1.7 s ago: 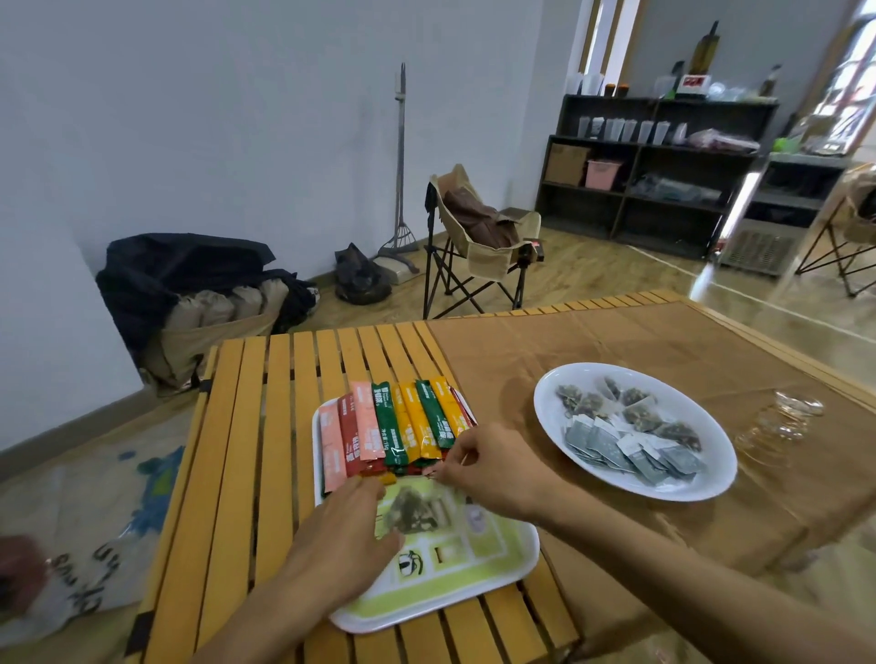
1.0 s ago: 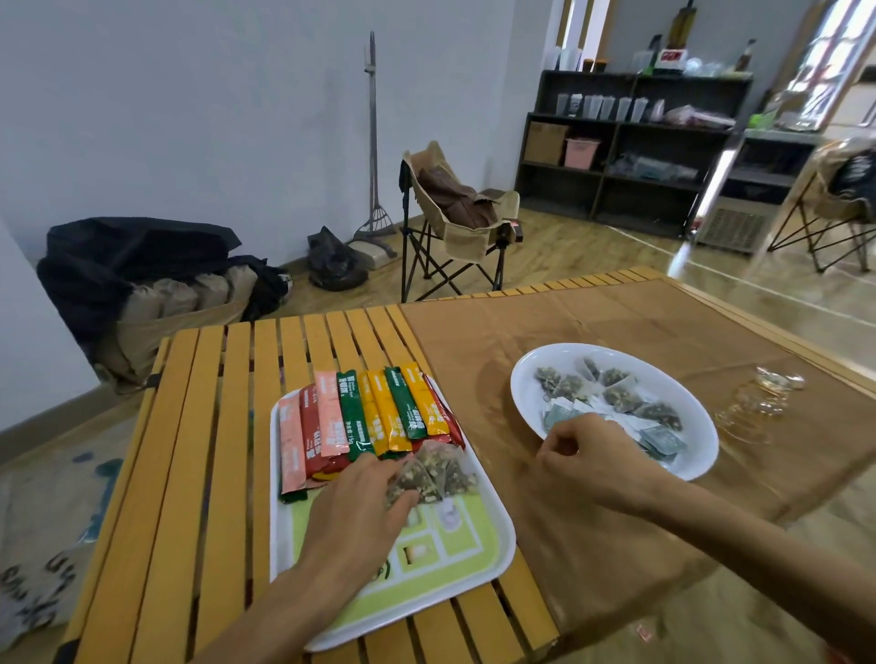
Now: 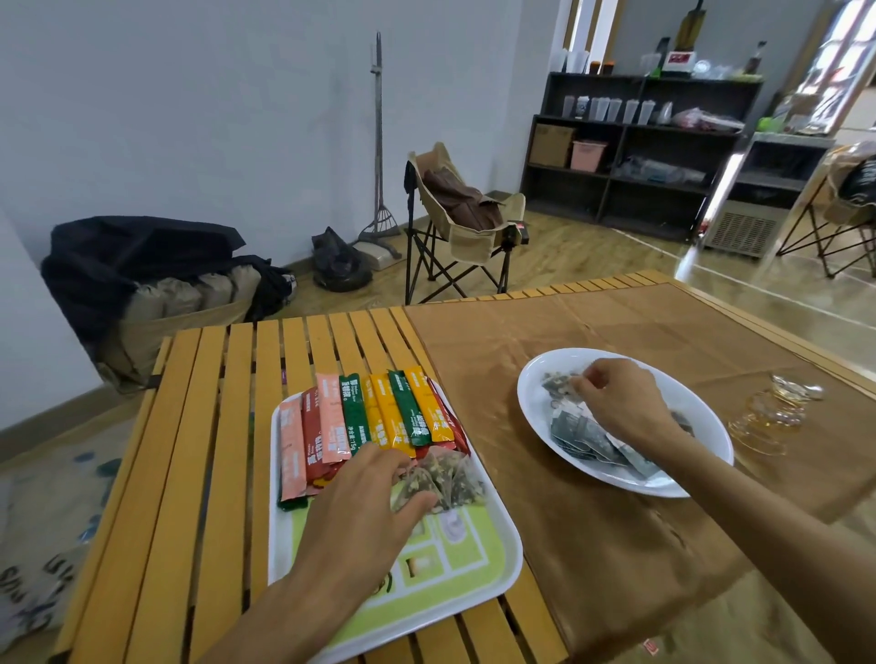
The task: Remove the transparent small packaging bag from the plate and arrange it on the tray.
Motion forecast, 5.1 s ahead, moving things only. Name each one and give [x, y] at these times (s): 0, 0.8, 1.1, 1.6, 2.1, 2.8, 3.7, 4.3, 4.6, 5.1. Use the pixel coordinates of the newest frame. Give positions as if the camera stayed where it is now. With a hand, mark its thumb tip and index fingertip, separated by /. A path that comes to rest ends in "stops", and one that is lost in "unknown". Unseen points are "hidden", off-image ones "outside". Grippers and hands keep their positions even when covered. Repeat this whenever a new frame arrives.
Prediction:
translucent pyramid tea bag: [560, 386] [412, 557] [392, 554] [388, 494] [395, 491] [403, 489] [401, 493] [412, 484] [413, 485] [398, 490]
left hand: [441, 488]/[420, 464] [396, 559]/[403, 529] [389, 548]/[366, 554] [364, 476]/[369, 481] [381, 494]/[371, 509] [423, 506]/[394, 503] [422, 507]/[382, 510] [432, 501]/[407, 510] [436, 505]/[403, 516] [427, 511]/[379, 529]
right hand: [577, 377]/[581, 396] [444, 522]/[464, 539] [433, 552]/[439, 557] [474, 495]/[493, 497] [471, 474]/[478, 469] [454, 470]/[466, 467] [458, 475]/[464, 463] [461, 470]/[469, 472] [456, 468]/[471, 466] [570, 372]/[585, 395]

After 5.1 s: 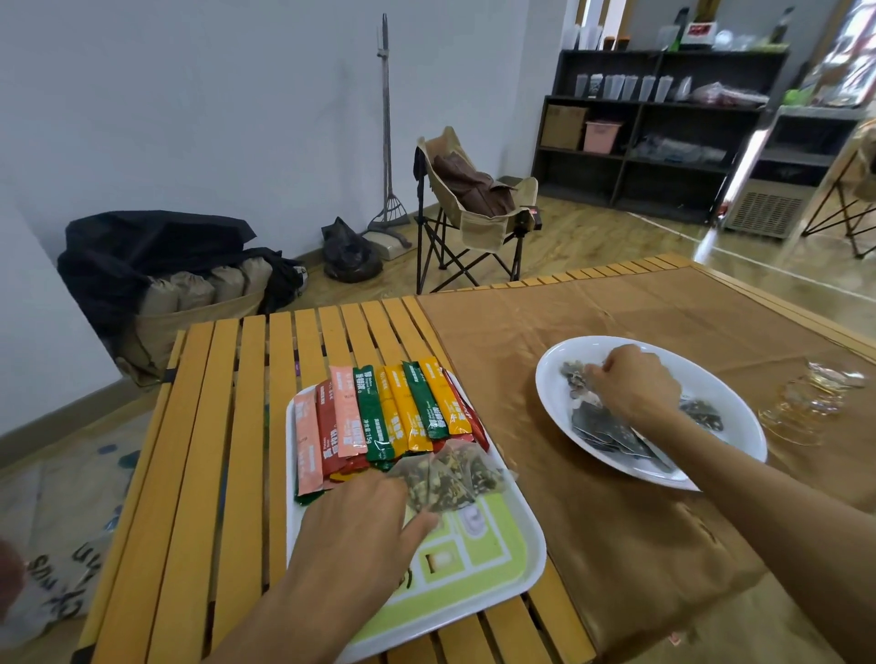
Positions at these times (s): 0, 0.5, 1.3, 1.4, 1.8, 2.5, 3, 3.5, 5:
translucent pyramid tea bag: [574, 374] [581, 371] [410, 577] [410, 577] [407, 550] [388, 504] [391, 494] [393, 493] [384, 503]
translucent pyramid tea bag: [606, 384] [606, 384] [606, 384] [606, 384] [606, 384] [606, 384] [606, 384] [606, 384] [551, 376]
left hand: [447, 506]/[397, 525] [442, 511]/[394, 526] [386, 558]/[373, 527] [390, 577]/[385, 533] [396, 541]/[377, 559] [392, 511]/[360, 525] [409, 499]/[376, 503] [414, 500]/[378, 506] [414, 496]/[377, 494]
right hand: [591, 362]/[607, 384] [587, 359]/[587, 376] [442, 540]/[454, 549] [440, 554]/[450, 552] [418, 544]/[435, 557] [435, 540]/[452, 537] [490, 481]/[494, 455] [480, 474]/[490, 468] [566, 355]/[567, 371]

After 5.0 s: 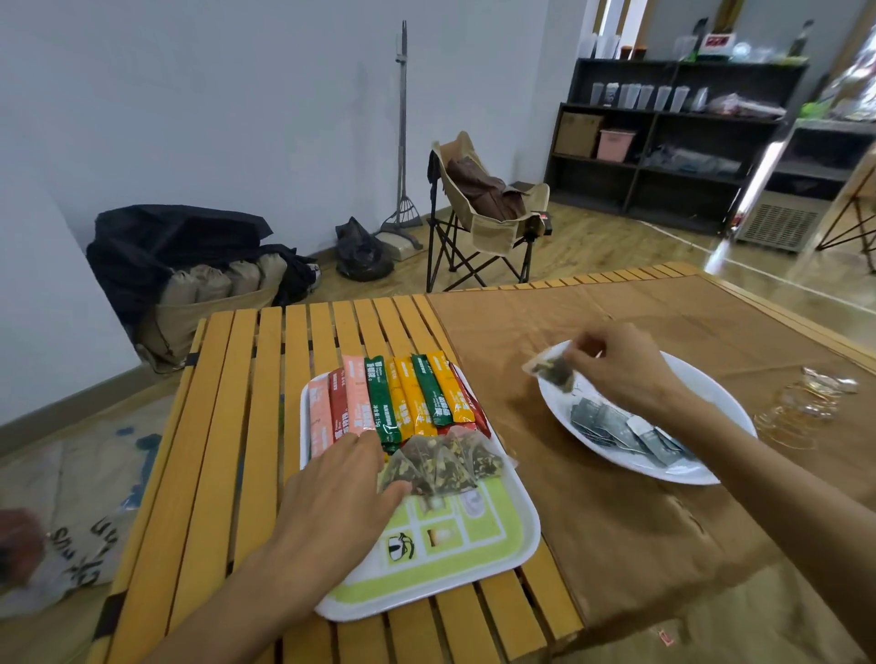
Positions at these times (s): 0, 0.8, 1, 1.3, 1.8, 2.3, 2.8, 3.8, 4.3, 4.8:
translucent pyramid tea bag: [552, 371] [357, 556] [361, 548] [342, 492] [354, 532] [351, 487] [367, 484] stops
left hand: [418, 473]/[385, 469] [355, 561]/[352, 540] [341, 535]/[341, 532] [323, 468]/[329, 472] [331, 501]/[340, 512] [328, 464]/[335, 476] [353, 468]/[357, 461] [332, 442]/[335, 421] [327, 461]/[338, 409] [355, 477]/[348, 482]
right hand: [567, 351]/[567, 366] [417, 496]/[415, 510] [427, 493]/[426, 507] [428, 480]/[433, 498] [391, 495]/[423, 504] [416, 471]/[427, 490] [409, 477]/[418, 482] [402, 485]/[416, 503] [404, 483]/[418, 504] [412, 481]/[424, 493]

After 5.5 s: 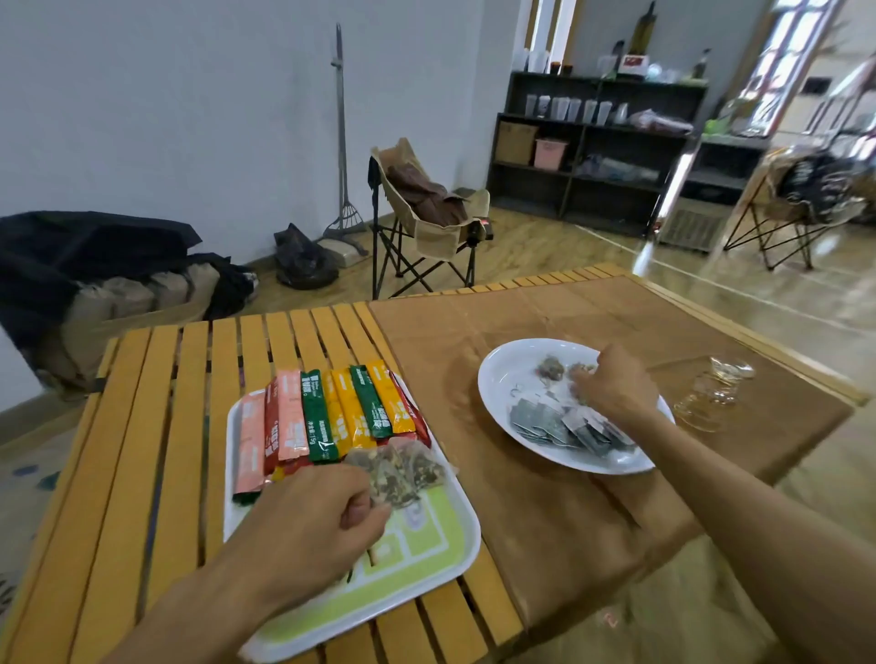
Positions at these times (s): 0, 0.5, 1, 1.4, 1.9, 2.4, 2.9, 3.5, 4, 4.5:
translucent pyramid tea bag: [582, 383] [550, 387] [301, 492] [248, 490] [262, 525] [271, 514] [296, 496] [266, 523] stops
translucent pyramid tea bag: [616, 411] [616, 411] [616, 411] [616, 411] [616, 411] [616, 411] [616, 411] hidden hidden [310, 437]
left hand: [391, 507]/[344, 523] [401, 507]/[362, 522] [338, 489]/[318, 492] [236, 490]/[218, 513] [280, 538]/[245, 526] [300, 527]/[252, 528] [326, 510]/[291, 495] [415, 530]/[395, 537] [427, 499]/[412, 509] [317, 418]/[316, 419]
right hand: [583, 372]/[600, 370] [557, 375]/[560, 384] [307, 453]/[326, 469] [332, 438]/[344, 468] [397, 448]/[411, 464] [416, 471]/[428, 456] [422, 454]/[431, 447] [621, 399]/[618, 397] [570, 359]/[572, 371] [323, 407]/[328, 425]

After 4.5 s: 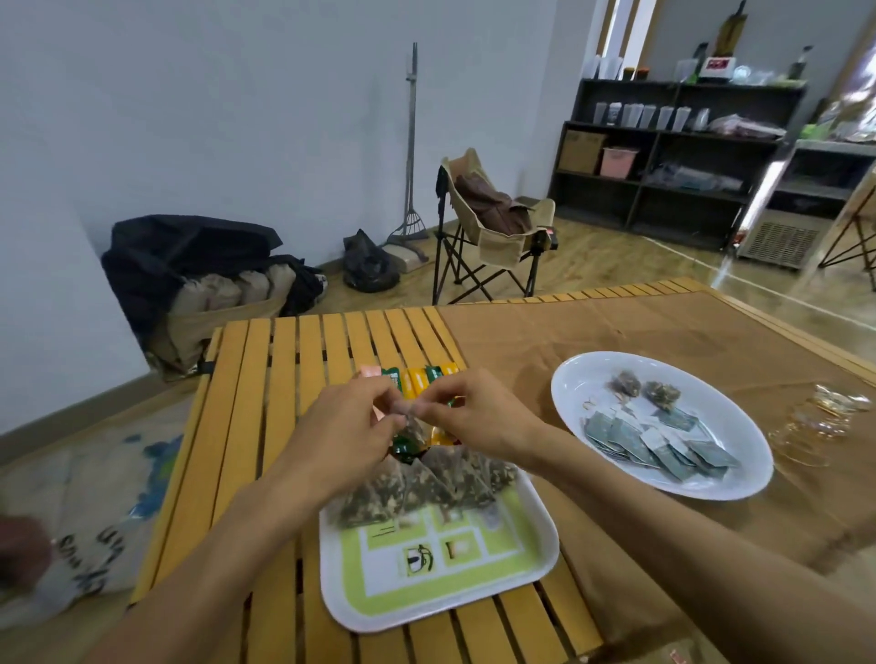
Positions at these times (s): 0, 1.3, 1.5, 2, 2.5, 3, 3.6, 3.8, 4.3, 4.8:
translucent pyramid tea bag: [409, 429] [343, 471] [342, 472] hidden hidden hidden hidden hidden hidden hidden
translucent pyramid tea bag: [626, 385] [626, 385] [626, 385] [626, 385] hidden hidden [466, 401] [427, 412] [404, 433] [411, 438]
left hand: [407, 412]/[408, 413] [336, 467]/[352, 460] [332, 466]/[358, 447] [381, 409]/[402, 409] [412, 419]/[422, 422] [422, 418]/[431, 420] [395, 412]/[407, 411] [393, 413]/[405, 407] [404, 432]/[399, 412] [403, 438]/[401, 440]
right hand: [412, 402]/[415, 420] [426, 393]/[423, 402] [429, 393]/[425, 401] [462, 388]/[457, 396] [631, 380]/[622, 394] [633, 378]/[624, 385] [476, 380]/[477, 393] [440, 382]/[441, 395] [408, 408]/[412, 416] [420, 417]/[417, 419]

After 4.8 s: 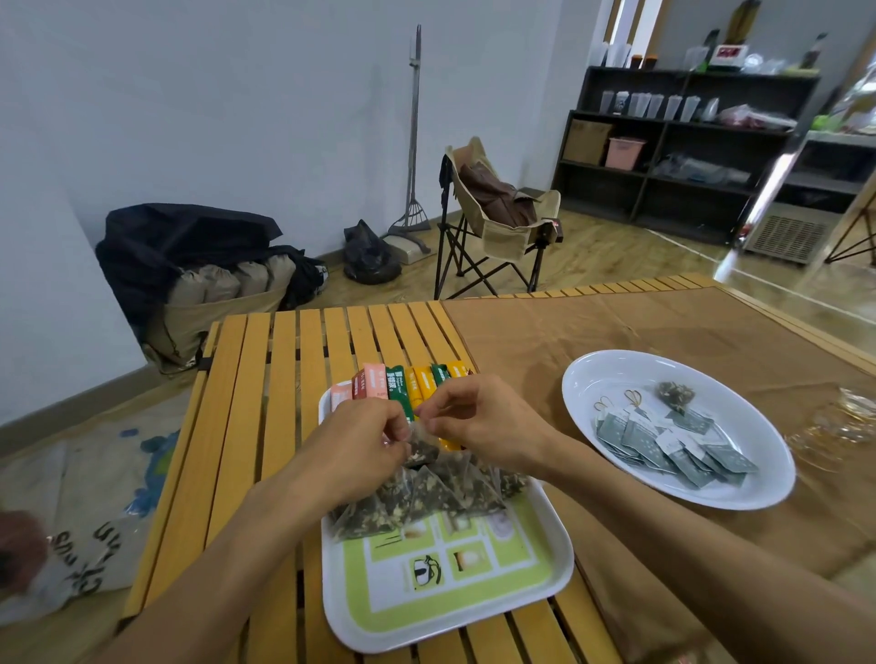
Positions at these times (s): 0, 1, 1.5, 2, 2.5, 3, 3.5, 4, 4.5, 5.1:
translucent pyramid tea bag: [675, 394] [675, 394] [675, 393] [676, 392] [615, 386] [468, 577] [460, 585] [464, 450] [466, 423] [471, 440]
left hand: [409, 442]/[408, 445] [417, 427]/[422, 413] [443, 415]/[460, 414] [451, 413]/[468, 412] [461, 415]/[478, 418] [452, 471]/[464, 482] [464, 571]/[432, 579] [452, 443]/[451, 456] [459, 409]/[463, 417] [446, 407]/[467, 415]
right hand: [428, 421]/[424, 423] [457, 413]/[455, 408] [676, 395]/[671, 409] [692, 411]/[688, 412] [637, 373]/[632, 386] [485, 502]/[485, 520] [475, 574]/[478, 562] [488, 402]/[485, 429] [463, 402]/[460, 407] [487, 420]/[481, 433]

